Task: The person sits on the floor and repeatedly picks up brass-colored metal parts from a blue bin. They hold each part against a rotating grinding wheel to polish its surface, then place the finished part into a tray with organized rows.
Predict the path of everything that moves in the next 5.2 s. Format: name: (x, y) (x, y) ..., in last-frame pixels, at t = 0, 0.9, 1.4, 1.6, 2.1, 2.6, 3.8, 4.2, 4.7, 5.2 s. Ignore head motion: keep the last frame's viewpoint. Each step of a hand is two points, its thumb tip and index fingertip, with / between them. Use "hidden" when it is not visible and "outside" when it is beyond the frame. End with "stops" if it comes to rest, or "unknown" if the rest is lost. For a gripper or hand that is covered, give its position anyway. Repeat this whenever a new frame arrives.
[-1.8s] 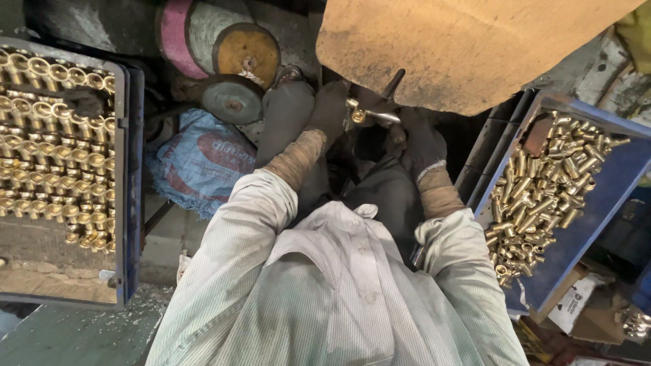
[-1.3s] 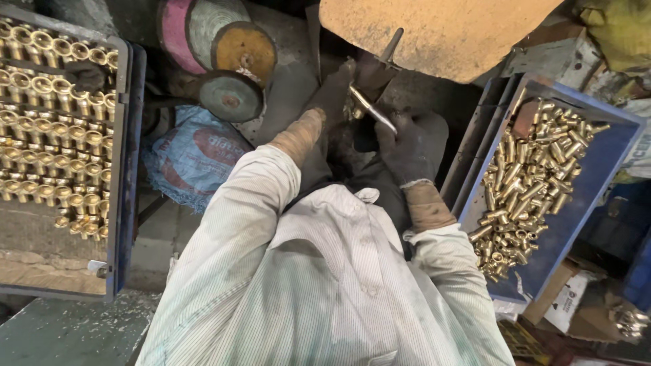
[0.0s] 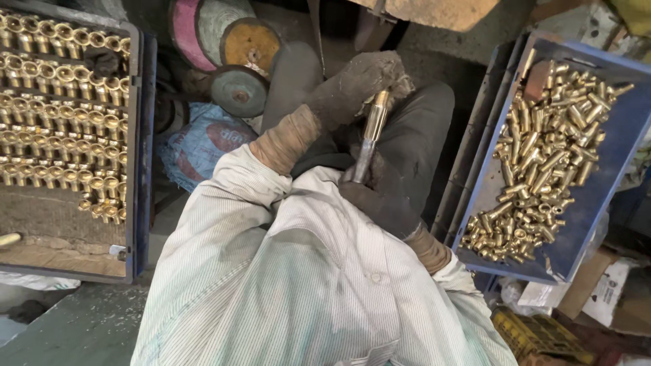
brass tee fitting: (376, 115) (385, 127) (398, 133) (402, 132) (386, 128) (311, 121) (356, 73) (361, 83) (366, 73) (358, 73)
steel holding rod: (363, 163) (367, 169) (370, 167) (372, 165) (365, 163) (313, 163) (366, 76) (368, 78) (384, 73) (385, 75)
dirty frayed rag: (398, 81) (412, 99) (433, 103) (436, 102) (412, 93) (317, 87) (355, 90) hidden hidden hidden
left hand: (397, 83)/(398, 82) (404, 97)/(420, 96) (430, 102)/(438, 106) (431, 110)/(443, 108) (388, 103)/(411, 91) (311, 111)/(306, 75) (344, 51)/(349, 57) (344, 48)/(356, 56) (346, 46)/(355, 51) (338, 67)/(342, 53)
right hand: (343, 190)/(351, 151) (344, 194)/(358, 162) (346, 190)/(359, 153) (348, 189)/(361, 152) (346, 188)/(350, 150) (306, 194)/(300, 156) (360, 81)/(369, 71) (381, 84)/(385, 79) (394, 69)/(388, 77) (381, 76)/(384, 68)

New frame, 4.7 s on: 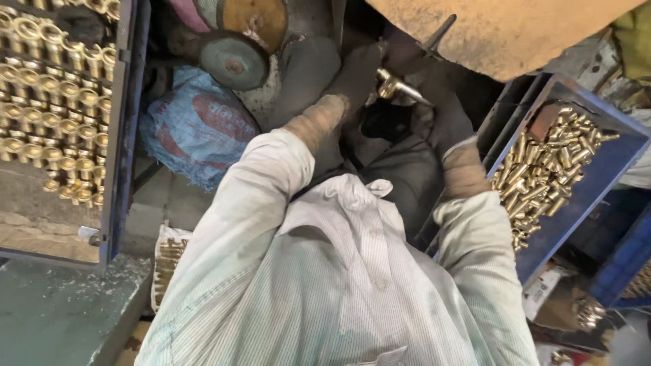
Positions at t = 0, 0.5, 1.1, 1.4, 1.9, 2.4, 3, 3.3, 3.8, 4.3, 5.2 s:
brass tee fitting: (389, 83) (378, 79) (373, 84) (375, 81) (362, 96) (204, 146) (30, 178) (45, 182) (20, 195) hidden hidden
steel holding rod: (413, 95) (411, 94) (399, 86) (408, 84) (389, 108) (286, 154) (293, 159) (288, 162) (289, 167) (356, 183) (507, 198)
dirty frayed rag: hidden hidden hidden hidden (344, 73) (198, 172) hidden hidden hidden (227, 139) hidden
left hand: (374, 52)/(381, 58) (358, 68)/(364, 53) (360, 61)/(365, 55) (356, 72)/(362, 56) (347, 73)/(348, 71) (180, 160)/(169, 145) (48, 205)/(23, 201) (44, 202)/(37, 193) outside (224, 135)/(224, 111) (292, 62)/(289, 37)
right hand: (424, 93)/(416, 99) (407, 94)/(412, 86) (414, 80)/(413, 81) (418, 77)/(406, 76) (408, 113)/(399, 117) (300, 151)/(300, 162) (308, 152)/(301, 158) (300, 155)/(295, 161) (306, 162)/(297, 160) (349, 204)/(334, 190) (501, 197)/(518, 205)

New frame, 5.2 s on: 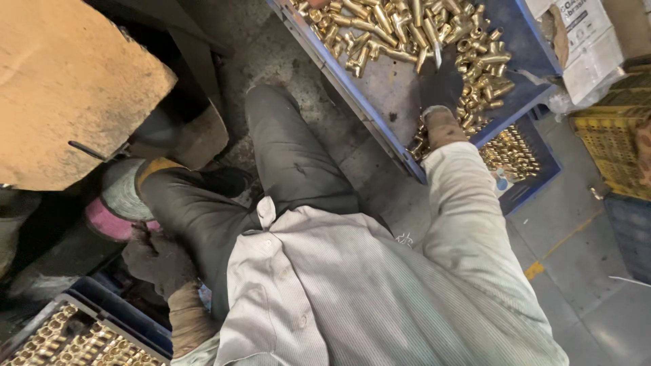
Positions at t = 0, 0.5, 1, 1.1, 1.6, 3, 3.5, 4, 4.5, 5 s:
brass tee fitting: (423, 59) (383, 93) (226, 193) (240, 199) hidden (222, 219) (226, 238) (217, 249) (234, 234) (245, 212)
steel holding rod: (437, 56) (407, 94) (273, 180) (272, 191) (278, 215) (251, 186) (228, 222) (230, 239) (251, 232) (269, 214)
dirty frayed rag: hidden hidden hidden hidden hidden (227, 237) (233, 253) (234, 253) (241, 246) hidden
left hand: (155, 231)/(140, 222) (190, 216)/(192, 207) (242, 203)/(232, 184) (251, 206)/(235, 197) (264, 225)/(260, 221) (201, 232)/(219, 224) (216, 250)/(228, 239) (206, 253)/(213, 236) (205, 243)/(207, 222) (217, 245)/(200, 237)
right hand: (432, 63)/(454, 47) (388, 108)/(392, 101) (262, 204)/(257, 179) (265, 205)/(265, 183) (282, 219)/(275, 210) (255, 210)/(240, 198) (221, 236)/(200, 228) (234, 241)/(218, 233) (249, 238)/(253, 231) (254, 227)/(250, 218)

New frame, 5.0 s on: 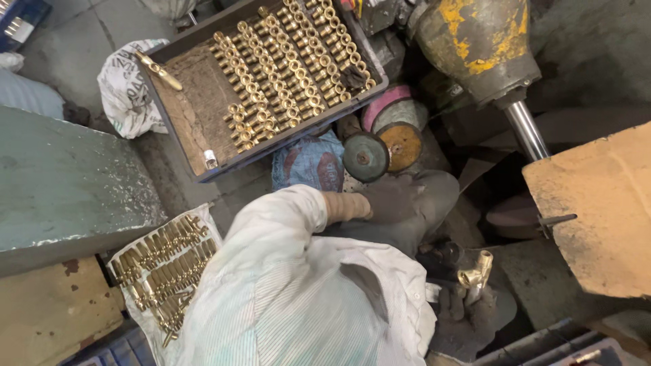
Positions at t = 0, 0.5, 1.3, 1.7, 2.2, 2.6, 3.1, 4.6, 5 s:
brass tee fitting: (477, 270) (462, 239) (465, 243) (471, 233) (480, 217) (486, 219) (470, 208) (471, 224) (486, 234)
steel holding rod: (474, 295) (471, 264) (476, 277) (480, 266) (494, 244) (501, 246) (493, 242) (483, 257) (504, 262)
reddish polishing compound bar: (597, 362) (597, 362) (597, 362) (602, 350) (539, 315) (488, 245) (484, 230) hidden (617, 359)
dirty frayed rag: hidden hidden (451, 230) (464, 215) (476, 194) (478, 200) (464, 198) (466, 204) (480, 213)
left hand: (419, 209)/(420, 187) (458, 229)/(471, 228) (471, 224)/(468, 229) (480, 208)/(474, 213) (487, 198)/(479, 199) (489, 199)/(490, 198) (471, 179)/(474, 187) (469, 199)/(482, 198) (478, 214)/(487, 211)
right hand: (457, 271)/(466, 270) (466, 272)/(472, 265) (478, 301)/(501, 277) (586, 346)/outside (542, 327)/(549, 304) (482, 244)/(490, 233) (481, 229)/(480, 225) (595, 356)/outside (503, 274)/(508, 270)

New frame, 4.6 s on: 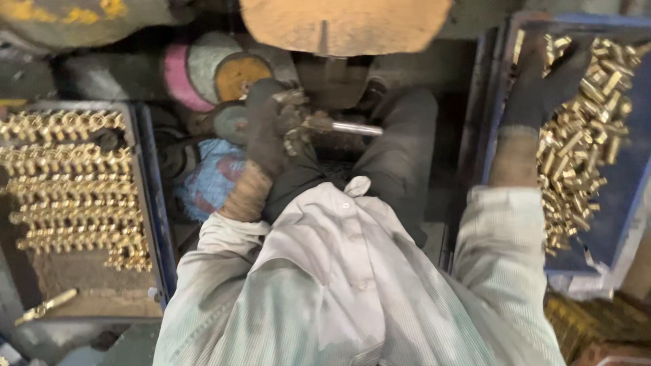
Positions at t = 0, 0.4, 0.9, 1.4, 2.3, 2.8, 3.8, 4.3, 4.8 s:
brass tee fitting: (317, 124) (334, 114) (332, 99) (327, 108) (326, 104) (325, 105) (329, 95) (324, 105) (324, 105)
steel holding rod: (357, 129) (373, 111) (359, 94) (351, 107) (349, 98) (348, 98) (362, 90) (346, 96) (345, 96)
dirty frayed rag: (294, 120) (310, 109) (311, 91) hidden hidden hidden hidden hidden hidden
left hand: (288, 115)/(296, 99) (309, 113)/(313, 99) (310, 100)/(304, 86) (304, 88)/(306, 79) (306, 86)/(308, 83) (306, 80)/(308, 79) (310, 84)/(306, 76) (306, 98)/(309, 83) (306, 96)/(309, 87)
right hand: (527, 58)/(553, 47) (384, 118)/(381, 112) (369, 88)/(365, 87) (360, 117)/(359, 111) (360, 88)/(359, 89) (358, 107)/(353, 98) (373, 89)/(374, 84) (360, 87)/(360, 86) (359, 112)/(355, 92)

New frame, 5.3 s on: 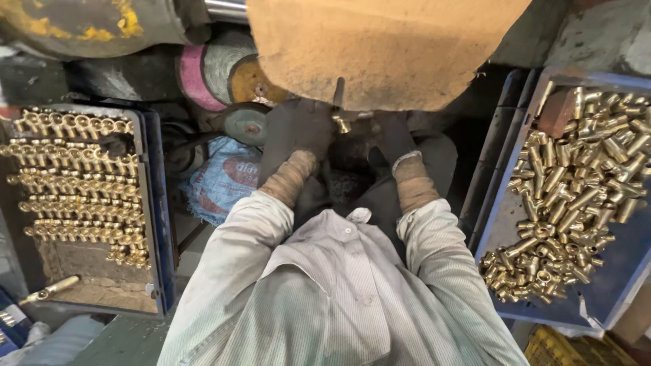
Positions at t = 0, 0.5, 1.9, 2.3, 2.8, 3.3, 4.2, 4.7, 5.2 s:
brass tee fitting: (343, 123) (336, 167) (359, 146) (350, 129) (358, 130) (363, 131) (347, 127) (360, 132) (354, 135)
steel holding rod: (364, 116) (367, 173) (383, 168) (364, 139) (378, 139) (380, 134) (359, 137) (377, 139) (374, 139)
dirty frayed rag: hidden hidden (347, 141) (342, 123) (352, 135) hidden hidden hidden hidden
left hand: (328, 115)/(328, 104) (323, 145)/(333, 145) (348, 119)/(355, 130) (336, 102)/(348, 119) (343, 102)/(358, 117) (348, 103)/(356, 102) (335, 96)/(346, 119) (344, 100)/(359, 113) (336, 104)/(352, 112)
right hand: (375, 134)/(374, 114) (371, 181)/(364, 169) (376, 178)/(383, 158) (377, 154)/(374, 125) (381, 154)/(382, 138) (383, 154)/(382, 152) (373, 151)/(372, 133) (375, 158)/(373, 145) (380, 161)/(373, 162)

